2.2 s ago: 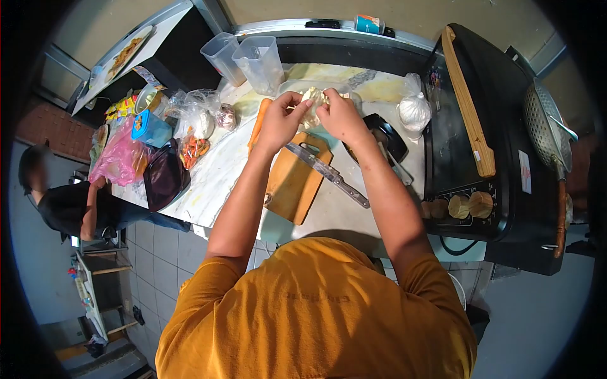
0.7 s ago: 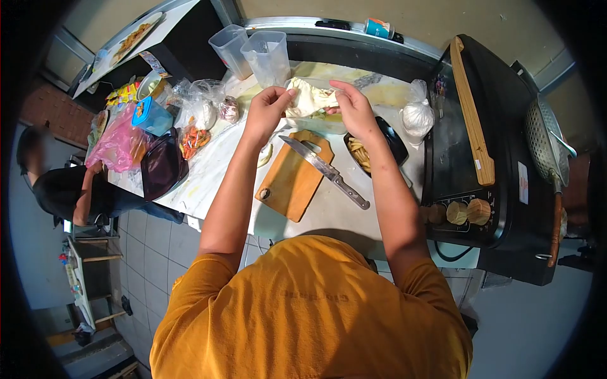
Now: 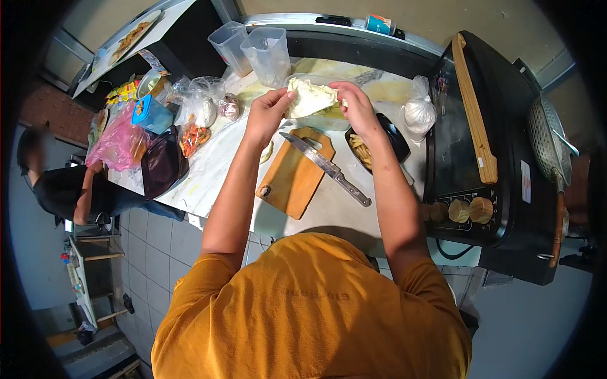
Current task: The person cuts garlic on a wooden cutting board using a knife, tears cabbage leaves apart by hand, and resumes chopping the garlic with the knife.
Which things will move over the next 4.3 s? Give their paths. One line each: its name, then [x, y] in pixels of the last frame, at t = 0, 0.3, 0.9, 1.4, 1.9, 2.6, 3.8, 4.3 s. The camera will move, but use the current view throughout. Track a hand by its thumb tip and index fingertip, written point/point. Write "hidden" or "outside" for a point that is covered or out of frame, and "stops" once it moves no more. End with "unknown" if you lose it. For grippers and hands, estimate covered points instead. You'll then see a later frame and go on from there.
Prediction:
left hand: [292, 94]/[294, 92] [296, 94]/[298, 89] [306, 93]/[306, 85] [305, 96]/[308, 87] [306, 92]/[300, 76] [298, 90]/[300, 93] [298, 98]/[305, 100] [299, 95]/[304, 100]
right hand: [339, 88]/[331, 89] [322, 99]/[323, 96] [324, 100]/[325, 88] [339, 83]/[330, 94] [337, 83]/[326, 92] [322, 99]/[325, 92] stops

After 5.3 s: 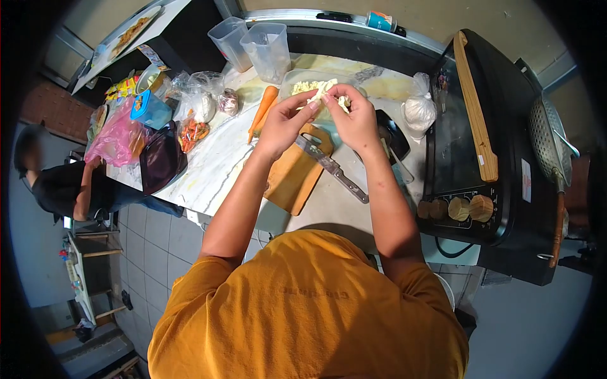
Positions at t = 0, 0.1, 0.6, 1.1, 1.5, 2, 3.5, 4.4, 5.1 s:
kitchen knife: [330, 165] [330, 165] [330, 165] [330, 165] [330, 165] [330, 165] [321, 158] [330, 113] [326, 106]
pale cabbage leaf: [322, 94] [323, 96] [322, 108] [296, 98] [278, 112] [282, 109] [322, 92] stops
small pale vegetable bits: [343, 103] [345, 104] [346, 104] [345, 118] [306, 164] [305, 163] [290, 168] [294, 162] [294, 162]
left hand: [315, 103]/[318, 93] [315, 102]/[319, 94] [306, 96]/[317, 104] [274, 93]/[287, 99] [250, 110]/[268, 114] [259, 107]/[273, 112] [290, 168]/[282, 155] [316, 115]/[311, 98] [323, 117]/[321, 96]
right hand: [327, 97]/[330, 96] [328, 98]/[331, 96] [327, 99]/[329, 96] [327, 115]/[329, 114] [296, 167]/[300, 162] [303, 171]/[304, 158] [340, 180]/[346, 169] [336, 130]/[345, 119] [336, 122]/[341, 112]

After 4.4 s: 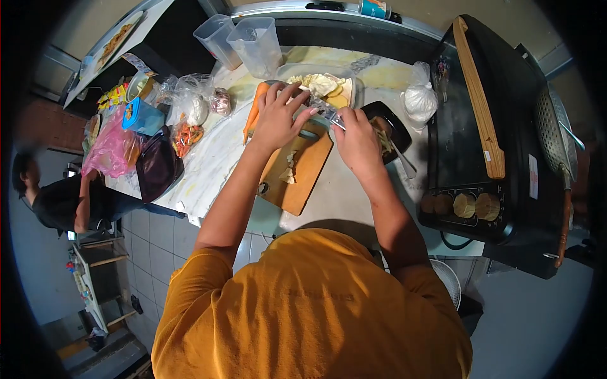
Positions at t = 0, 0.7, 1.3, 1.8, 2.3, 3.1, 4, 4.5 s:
kitchen knife: [325, 111] [321, 103] [324, 110] [329, 114] [350, 105] [332, 147] [322, 184] [317, 179]
left hand: [312, 112]/[305, 94] [319, 114]/[315, 91] [309, 110]/[304, 90] [290, 91]/[284, 83] [293, 91]/[293, 85] [296, 173]/[281, 163] [298, 169]/[296, 163] [298, 169]/[296, 165]
right hand: [334, 126]/[342, 115] [333, 119]/[338, 107] [335, 124]/[340, 113] [336, 127]/[342, 116] [358, 124]/[367, 114] [348, 167]/[352, 157] [334, 198]/[343, 202] [330, 195]/[341, 199]

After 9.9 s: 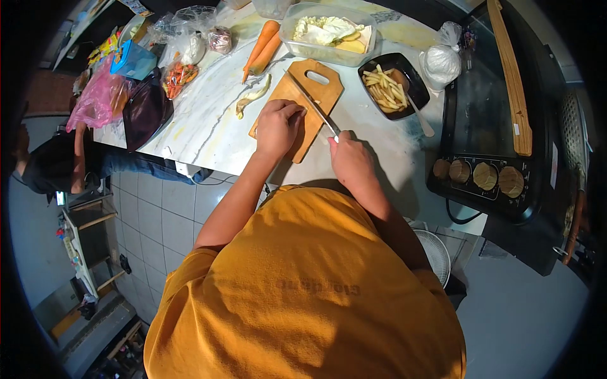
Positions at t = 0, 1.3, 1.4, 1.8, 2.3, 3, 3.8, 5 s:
left hand: [301, 113]/[299, 110] [298, 112]/[297, 109] [298, 112]/[296, 109] [299, 112]/[296, 109] [298, 114]/[296, 108] [297, 114]/[296, 109] [297, 113]/[294, 111] [308, 115]/[310, 105]

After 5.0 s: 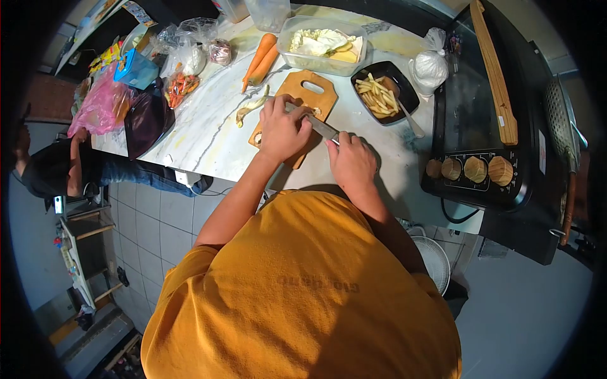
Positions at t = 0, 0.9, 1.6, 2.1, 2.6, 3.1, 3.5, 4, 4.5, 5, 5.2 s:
kitchen knife: [321, 127] [323, 121] [328, 122] [336, 120] [343, 119] [343, 119] [341, 119] [330, 123] [326, 122] [324, 116] [326, 116]
small pale vegetable bits: [304, 117] [301, 116] [300, 114] [293, 99] [301, 26] [306, 32] hidden hidden hidden hidden hidden
left hand: [305, 122]/[307, 112] [299, 124]/[293, 107] [310, 120]/[300, 111] [295, 101]/[292, 101] [309, 26]/[304, 22] [305, 33]/[297, 31] [301, 30]/[296, 31] [276, 128]/[275, 114] [284, 122]/[279, 118] [276, 117]/[271, 108] [266, 115]/[263, 118]
right hand: [329, 143]/[343, 143] [332, 138]/[341, 148] [339, 139]/[347, 149] [344, 140]/[352, 150] [352, 137]/[358, 147] [351, 137]/[356, 146] [350, 138]/[355, 147] [342, 142]/[348, 151] [339, 141]/[346, 149] [335, 138]/[342, 130] [344, 149]/[349, 141]

